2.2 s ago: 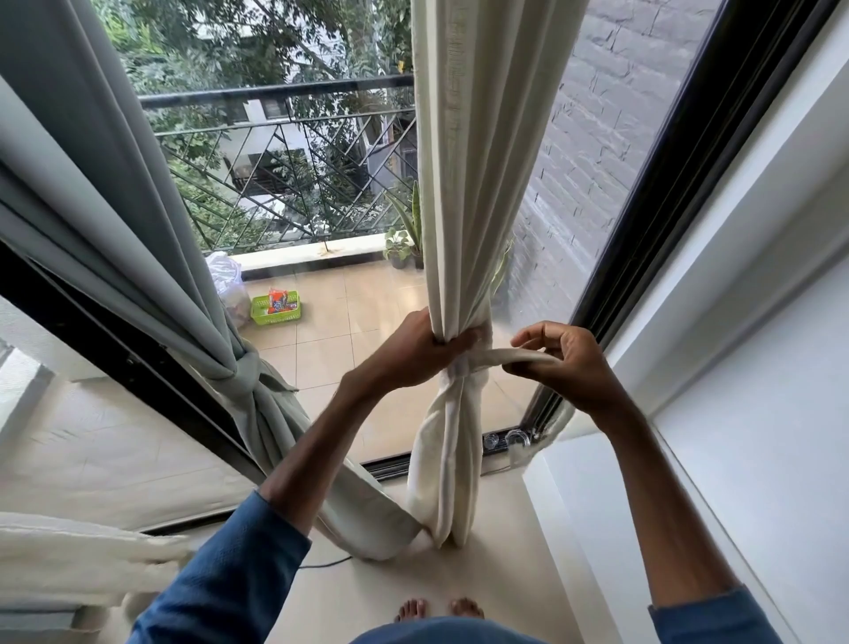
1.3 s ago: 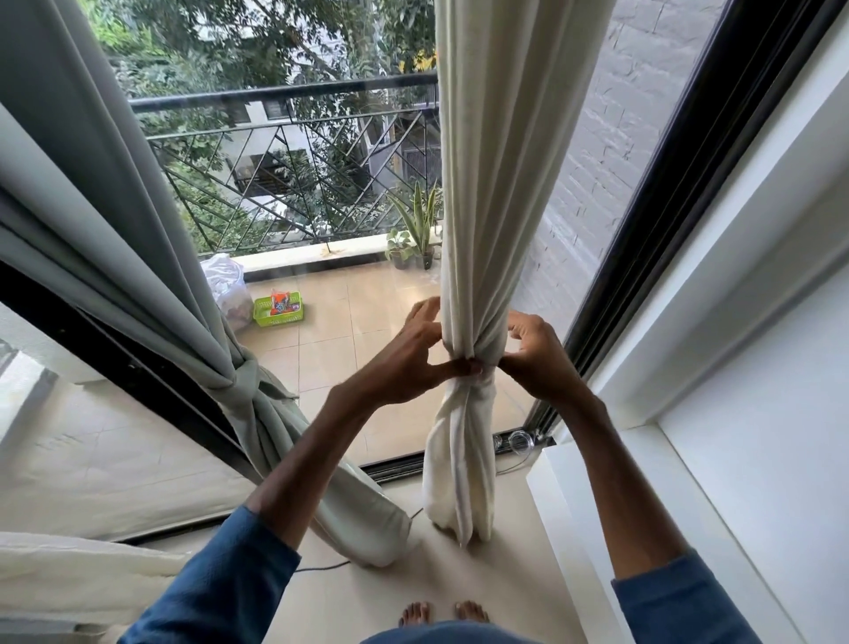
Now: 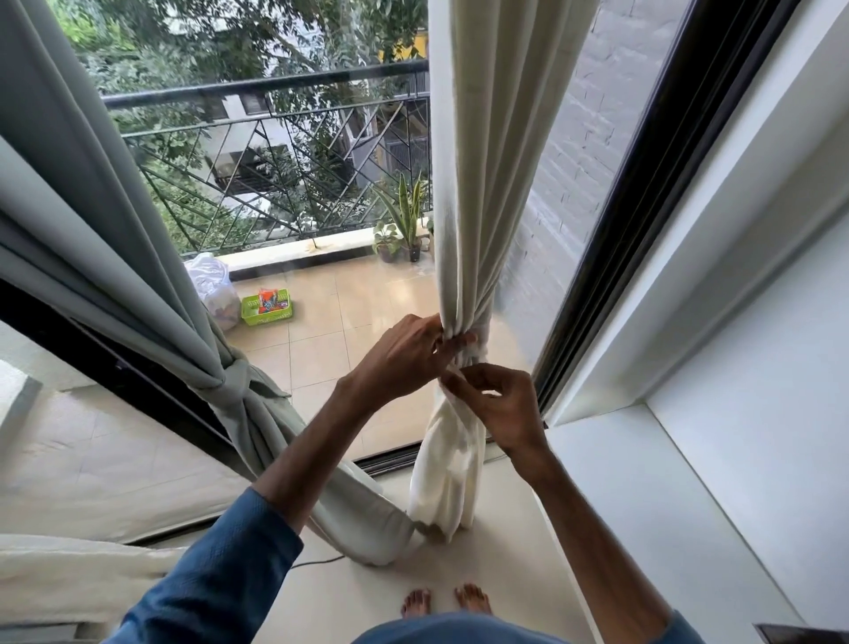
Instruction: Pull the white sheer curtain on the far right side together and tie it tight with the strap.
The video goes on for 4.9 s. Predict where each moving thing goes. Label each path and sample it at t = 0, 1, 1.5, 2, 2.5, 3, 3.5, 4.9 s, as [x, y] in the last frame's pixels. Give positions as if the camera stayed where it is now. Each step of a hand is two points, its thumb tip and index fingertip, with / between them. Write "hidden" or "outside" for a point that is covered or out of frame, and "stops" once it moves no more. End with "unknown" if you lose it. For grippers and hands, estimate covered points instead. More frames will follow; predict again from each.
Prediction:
white sheer curtain: [475, 239] [467, 237] [452, 235] [467, 242] [497, 239] [465, 240] [456, 228] [472, 238]
white fabric curtain strap: [455, 370] [439, 387] [466, 366] [466, 370] [476, 367] [456, 345] [465, 344] [469, 352]
left hand: [471, 332]/[455, 342] [465, 332]/[445, 341] [449, 334]/[444, 336] [461, 360]/[464, 339] [479, 363]/[473, 348] [470, 327]/[454, 337] [465, 307]/[454, 341] [474, 315]/[481, 346]
right hand: [446, 375]/[451, 380] [426, 390]/[427, 380] [490, 369]/[492, 373] [489, 341]/[479, 338] [459, 322]/[453, 286] [489, 340]/[491, 336] [470, 367]/[479, 354] [478, 345]/[479, 337]

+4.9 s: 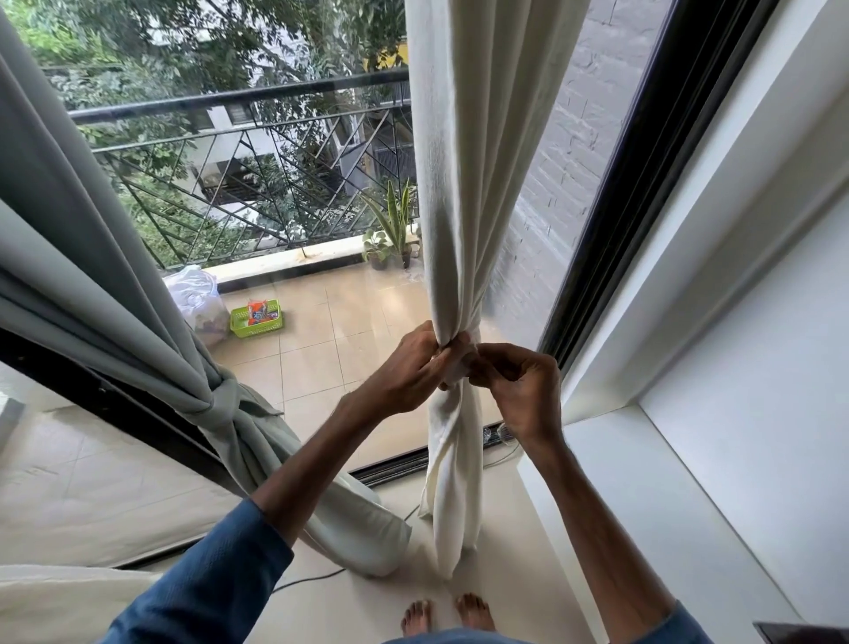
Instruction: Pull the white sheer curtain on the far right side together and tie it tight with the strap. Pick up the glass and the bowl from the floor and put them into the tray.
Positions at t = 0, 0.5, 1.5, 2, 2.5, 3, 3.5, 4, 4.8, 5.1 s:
white sheer curtain: [460, 246] [463, 244] [264, 507] stops
white fabric curtain strap: [460, 365] [460, 361] [438, 332] [438, 332] [438, 332] hidden hidden hidden hidden hidden
left hand: [464, 329]/[472, 360] [474, 344]/[472, 359] [451, 433]/[434, 444] [521, 473]/[500, 490] [501, 450]/[503, 459] [488, 442]/[484, 444] [475, 444]/[466, 441] [478, 443]/[473, 442] [480, 433]/[475, 431] [480, 427]/[475, 428]
right hand: [469, 358]/[470, 350] [470, 351]/[483, 360] [495, 391]/[495, 402] [566, 444]/[558, 449] [554, 421]/[548, 424] [531, 445]/[526, 442] [507, 454]/[508, 453] [491, 457]/[492, 456] [505, 441]/[500, 444] [500, 445]/[497, 445]

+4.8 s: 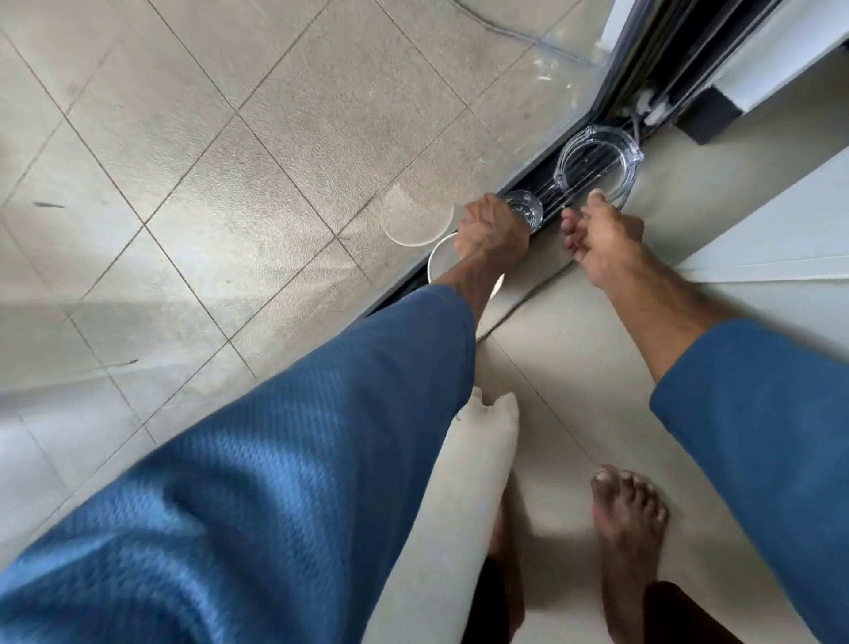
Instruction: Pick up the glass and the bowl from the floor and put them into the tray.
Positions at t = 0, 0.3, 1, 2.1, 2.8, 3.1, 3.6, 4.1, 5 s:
small clear drinking glass: [523, 210] [519, 206] hidden hidden hidden hidden outside outside outside
clear glass bowl: [597, 166] [598, 186] hidden hidden hidden hidden outside outside outside
right hand: [590, 197]/[576, 213] [582, 224]/[570, 229] unknown

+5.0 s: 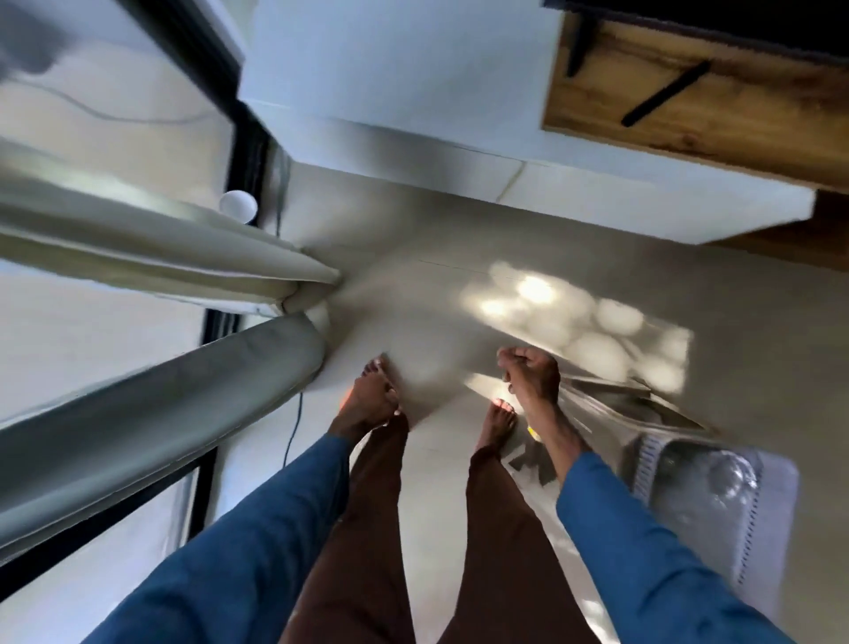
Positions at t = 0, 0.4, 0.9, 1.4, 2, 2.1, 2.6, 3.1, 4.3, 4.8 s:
small white bowl: [237, 207] [237, 207] [237, 207] [237, 207] [243, 205] [246, 207] [269, 203] [288, 191] [660, 528] [690, 539]
left hand: [387, 396]/[391, 406] [304, 311]/[307, 322] [248, 158]/[249, 160] [246, 219]/[231, 222] [244, 233]/[242, 235] [242, 234]/[242, 236] [253, 241]/[255, 244] [275, 254]/[283, 259] [548, 523]/[546, 521] [638, 553]/[629, 535]
right hand: [500, 357]/[500, 359] [347, 260]/[341, 263] [289, 174]/[289, 180] [276, 198]/[272, 202] [252, 208]/[259, 218] [258, 210]/[264, 219] [286, 213]/[284, 226] [307, 211]/[300, 227] [659, 553]/[643, 562] [682, 557]/[669, 563]

